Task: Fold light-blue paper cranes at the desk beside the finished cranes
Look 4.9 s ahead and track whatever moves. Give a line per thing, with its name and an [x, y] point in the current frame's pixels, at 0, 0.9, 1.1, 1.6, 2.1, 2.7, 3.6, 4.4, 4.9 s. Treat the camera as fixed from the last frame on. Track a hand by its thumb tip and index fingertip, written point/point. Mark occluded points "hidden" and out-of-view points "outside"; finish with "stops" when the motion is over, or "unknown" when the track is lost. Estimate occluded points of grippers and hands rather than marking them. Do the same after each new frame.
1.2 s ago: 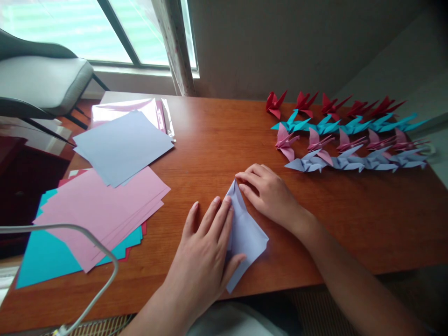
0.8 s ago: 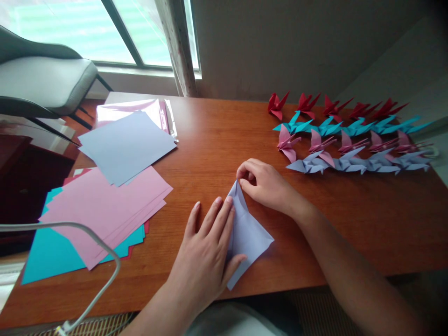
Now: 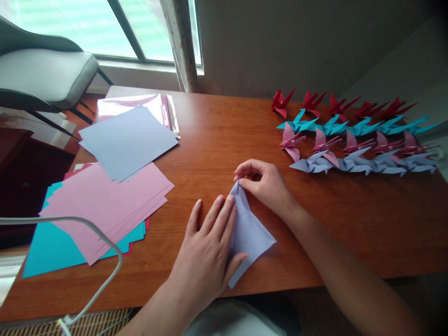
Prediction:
right hand: [241, 180]/[236, 176] [248, 175]/[241, 177] [247, 195]/[239, 194] [244, 201]/[234, 197] [243, 195]/[234, 182] [243, 194]/[235, 179] [241, 200]/[230, 192] [244, 193]/[235, 181] [246, 191]/[238, 183]

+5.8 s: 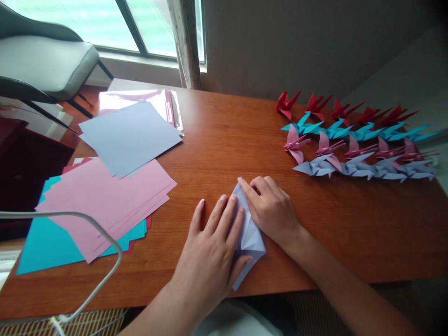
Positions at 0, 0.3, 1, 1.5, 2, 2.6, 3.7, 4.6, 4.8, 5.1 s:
right hand: [248, 194]/[239, 180] [247, 193]/[239, 179] [248, 192]/[239, 178] [248, 195]/[237, 181] [250, 187]/[242, 175] [242, 173]/[245, 178] [242, 174]/[245, 178] [237, 184]/[243, 180] stops

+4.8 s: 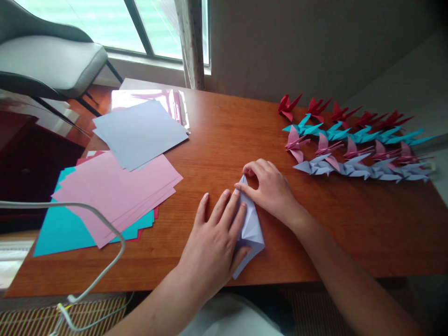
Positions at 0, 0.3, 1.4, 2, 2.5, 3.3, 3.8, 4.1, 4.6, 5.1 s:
light-blue creased origami paper: [244, 226] [243, 225] [245, 226] [246, 227] [246, 226] [248, 225] [246, 219] [241, 216] [244, 221] [244, 224]
left hand: [254, 245]/[248, 206] [257, 249]/[248, 209] [253, 252]/[249, 212] [252, 253]/[248, 210] [248, 246]/[249, 210] [247, 244]/[246, 210] [219, 219]/[223, 195] [207, 204]/[206, 191] [213, 197]/[211, 176] [226, 213]/[226, 202]
right hand: [239, 183]/[245, 177] [238, 183]/[245, 177] [230, 193]/[242, 169] [231, 198]/[233, 164] [240, 171]/[233, 162] [243, 166]/[245, 169] [267, 202]/[260, 190] [271, 207]/[267, 189] [258, 218]/[257, 179] [259, 203]/[261, 190]

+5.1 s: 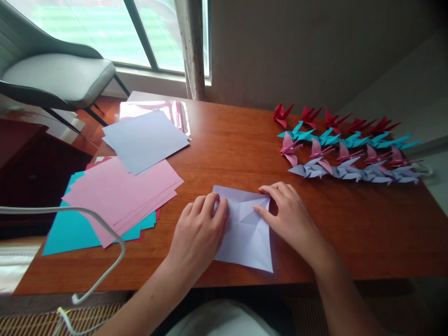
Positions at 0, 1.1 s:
left hand: [224, 214]/[224, 204] [222, 214]/[223, 190]
right hand: [257, 205]/[258, 192] [261, 223]/[251, 211]

